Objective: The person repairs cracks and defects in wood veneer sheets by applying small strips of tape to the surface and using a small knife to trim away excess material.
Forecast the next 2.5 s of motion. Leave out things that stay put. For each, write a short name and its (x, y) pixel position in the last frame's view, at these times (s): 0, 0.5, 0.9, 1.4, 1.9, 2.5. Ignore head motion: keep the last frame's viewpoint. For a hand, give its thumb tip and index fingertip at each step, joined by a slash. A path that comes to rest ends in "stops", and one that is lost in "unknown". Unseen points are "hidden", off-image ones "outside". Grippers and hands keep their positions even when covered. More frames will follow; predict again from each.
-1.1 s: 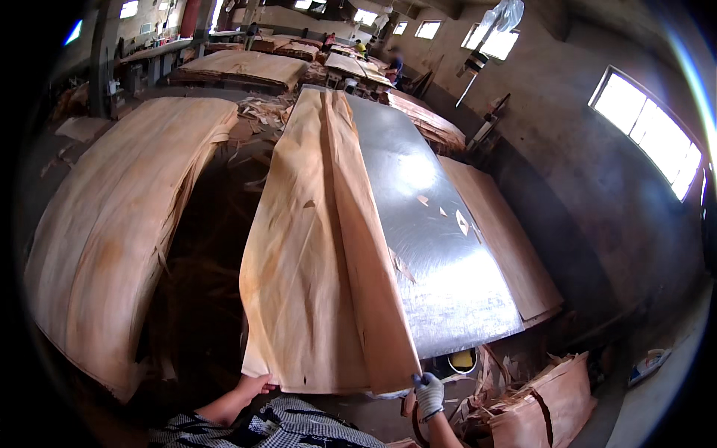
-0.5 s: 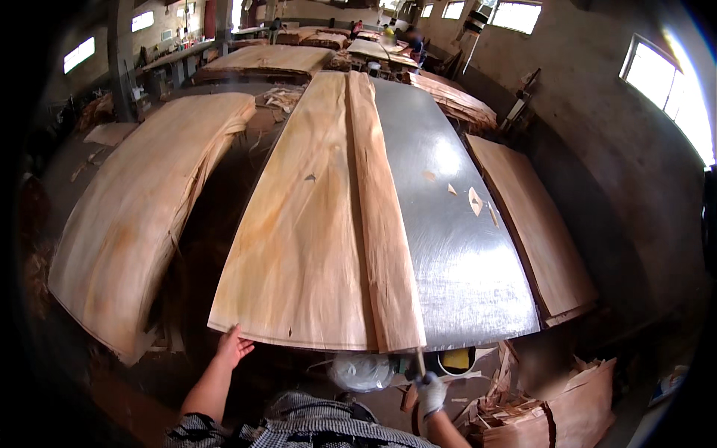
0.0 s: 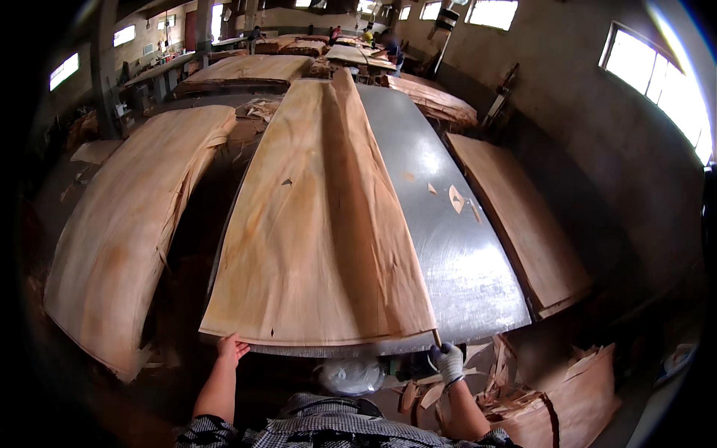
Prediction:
large wood veneer sheet: (319, 207) (327, 206) (343, 206) (357, 207) (373, 224) (397, 239)
long thin wooden stick: (437, 338) (446, 334) (452, 330) (478, 327) (494, 261) (452, 270)
left hand: (238, 334)/(240, 335) (227, 328)/(230, 329) (250, 336)/(251, 338) (241, 336)/(242, 336) (243, 333)/(249, 334) (297, 325)/(304, 331)
right hand: (432, 350)/(435, 354) (439, 343)/(442, 349) (449, 336)/(452, 343) (474, 332)/(474, 340) (509, 368)/(513, 372) (452, 356)/(451, 362)

